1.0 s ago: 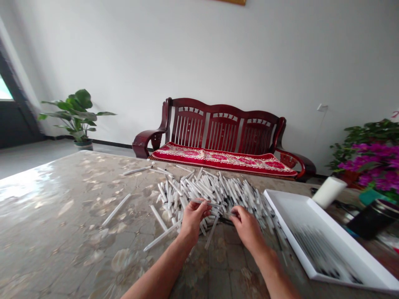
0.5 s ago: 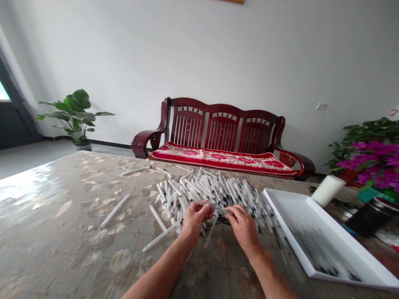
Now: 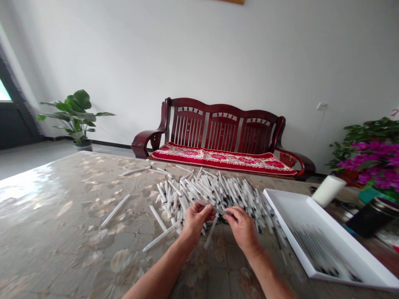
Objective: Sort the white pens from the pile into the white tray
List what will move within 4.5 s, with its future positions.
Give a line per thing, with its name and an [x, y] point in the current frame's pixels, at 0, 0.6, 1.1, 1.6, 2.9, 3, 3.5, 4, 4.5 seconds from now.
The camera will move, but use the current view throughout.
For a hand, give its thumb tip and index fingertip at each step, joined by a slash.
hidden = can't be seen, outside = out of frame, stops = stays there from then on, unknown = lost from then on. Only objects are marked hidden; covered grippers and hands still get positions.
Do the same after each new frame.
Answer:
white pen with dark tip: [213, 208] [218, 208] [250, 207] [339, 244] hidden hidden hidden hidden hidden
white pen with dark tip: hidden hidden hidden hidden hidden [257, 218] [263, 214] [226, 215] [211, 213]
left hand: [214, 205]/[209, 206] [217, 209]/[212, 209] [227, 225]/[222, 225] [225, 225]/[221, 226] [223, 231]/[227, 235] [223, 231]/[227, 235] [223, 231]/[227, 234] [225, 218]/[227, 218] [215, 206]/[212, 211]
right hand: [226, 213]/[223, 213] [226, 209]/[226, 206] [264, 202]/[263, 199] [329, 223]/[324, 213] [258, 211]/[257, 207] [257, 211]/[257, 207] [264, 216]/[261, 211] [243, 220]/[236, 216] [239, 224]/[236, 223]

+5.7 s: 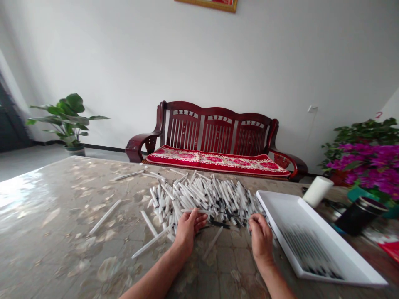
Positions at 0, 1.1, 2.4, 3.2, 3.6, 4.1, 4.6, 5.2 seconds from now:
white pen with dark tip: [195, 211] [208, 215] [209, 215] [210, 216] [210, 216] [210, 216] [211, 216] [214, 217]
left hand: [198, 208]/[198, 211] [208, 211]/[206, 215] [210, 211]/[207, 215] [211, 213]/[208, 216] [211, 212]/[208, 217] [213, 213]/[209, 217] [213, 213]/[210, 218] [218, 217]/[216, 220]
right hand: [251, 219]/[250, 224] [229, 219]/[226, 220] [225, 217]/[225, 217] [226, 216]/[223, 225] [224, 217]/[224, 227] [226, 217]/[224, 228] [225, 217]/[224, 227] [231, 215]/[231, 230]

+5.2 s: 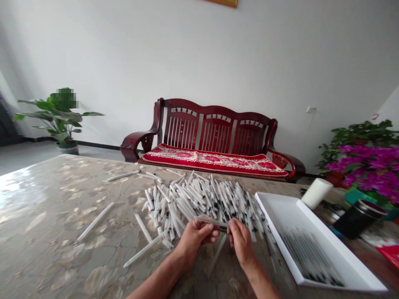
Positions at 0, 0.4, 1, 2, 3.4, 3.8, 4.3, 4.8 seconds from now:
white pen with dark tip: [212, 222] [212, 249] [197, 211] [205, 216] [211, 221] [238, 217] [280, 215] [273, 207]
translucent white pen: [216, 254] [216, 254] [216, 254] [216, 254] [216, 254] [216, 254] [213, 237] [213, 231]
left hand: [216, 222]/[213, 225] [217, 230]/[218, 245] [202, 211]/[200, 210] [205, 213]/[202, 212] [211, 221]/[208, 220] [231, 271]/[230, 255] [208, 249]/[220, 255] [209, 246]/[216, 255]
right hand: [230, 219]/[229, 235] [228, 222]/[225, 230] [232, 223]/[227, 219] [232, 218]/[228, 214] [227, 224]/[225, 220] [254, 211]/[249, 207] [286, 196]/[280, 196] [266, 195]/[266, 197]

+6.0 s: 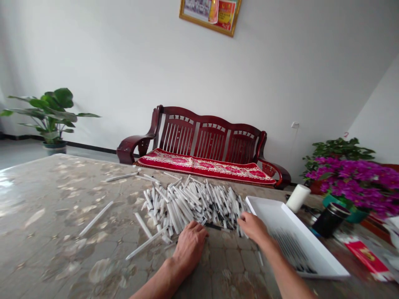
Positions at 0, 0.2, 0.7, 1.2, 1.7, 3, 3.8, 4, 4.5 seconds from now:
white pen with dark tip: [239, 223] [220, 220] [204, 208] [199, 220] [185, 212] [195, 216] [190, 214] stops
left hand: [205, 236]/[208, 240] [206, 230]/[211, 229] [203, 219]/[203, 221] [209, 221]/[205, 224] [194, 210]/[189, 213] [206, 216]/[202, 219] [200, 214]/[198, 215] stops
right hand: [239, 220]/[239, 225] [219, 220]/[217, 225] [218, 225]/[216, 224] [226, 232]/[225, 232] [227, 221]/[222, 219] [219, 215]/[214, 208] [217, 222]/[210, 223] [217, 223]/[213, 224] [216, 216]/[213, 214]

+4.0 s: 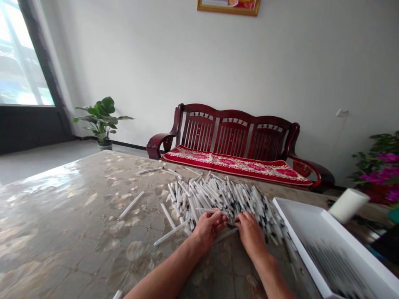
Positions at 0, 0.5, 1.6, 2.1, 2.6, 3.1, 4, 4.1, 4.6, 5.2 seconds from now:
white pen with dark tip: [211, 210] [211, 211] [216, 213] [218, 215] [218, 215] [218, 215] [223, 217] [226, 216] [225, 234] [229, 232]
left hand: [222, 211]/[219, 211] [222, 211]/[219, 211] [227, 214]/[222, 214] [230, 217]/[225, 218] [230, 217]/[225, 218] [230, 218]/[225, 219] [235, 222]/[230, 221] [231, 216]/[229, 220] [229, 217]/[229, 229] [227, 216]/[229, 225]
right hand: [239, 223]/[235, 223] [238, 215]/[235, 213] [234, 217]/[232, 216] [237, 215]/[232, 225] [236, 216]/[232, 225] [234, 216]/[231, 226] [239, 213]/[238, 228] [241, 213]/[241, 229] [242, 215]/[238, 216] [227, 221]/[226, 210]

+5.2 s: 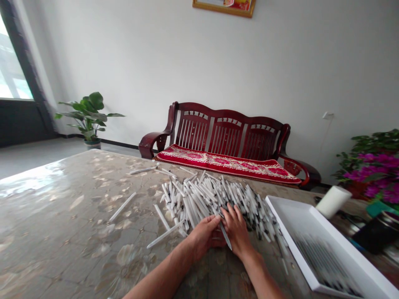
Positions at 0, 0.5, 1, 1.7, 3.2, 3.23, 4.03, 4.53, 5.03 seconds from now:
white pen with dark tip: [224, 232] [216, 216] [220, 216] [218, 217] [249, 222] [254, 225] [314, 253] [348, 270] hidden
translucent white pen: [224, 235] [224, 235] [224, 235] [224, 235] [239, 253] [241, 253] [244, 249] [245, 247] [232, 238]
left hand: [222, 215]/[224, 224] [214, 207]/[213, 211] [213, 206]/[210, 209] [214, 211]/[212, 213] [227, 252]/[234, 245] [226, 253]/[233, 247] [225, 251]/[233, 253] [226, 249]/[233, 252] [219, 237]/[224, 237]
right hand: [222, 220]/[220, 209] [232, 215]/[232, 214] [229, 221]/[227, 217] [229, 222]/[224, 218] [247, 225]/[244, 225] [249, 225]/[246, 224] unknown

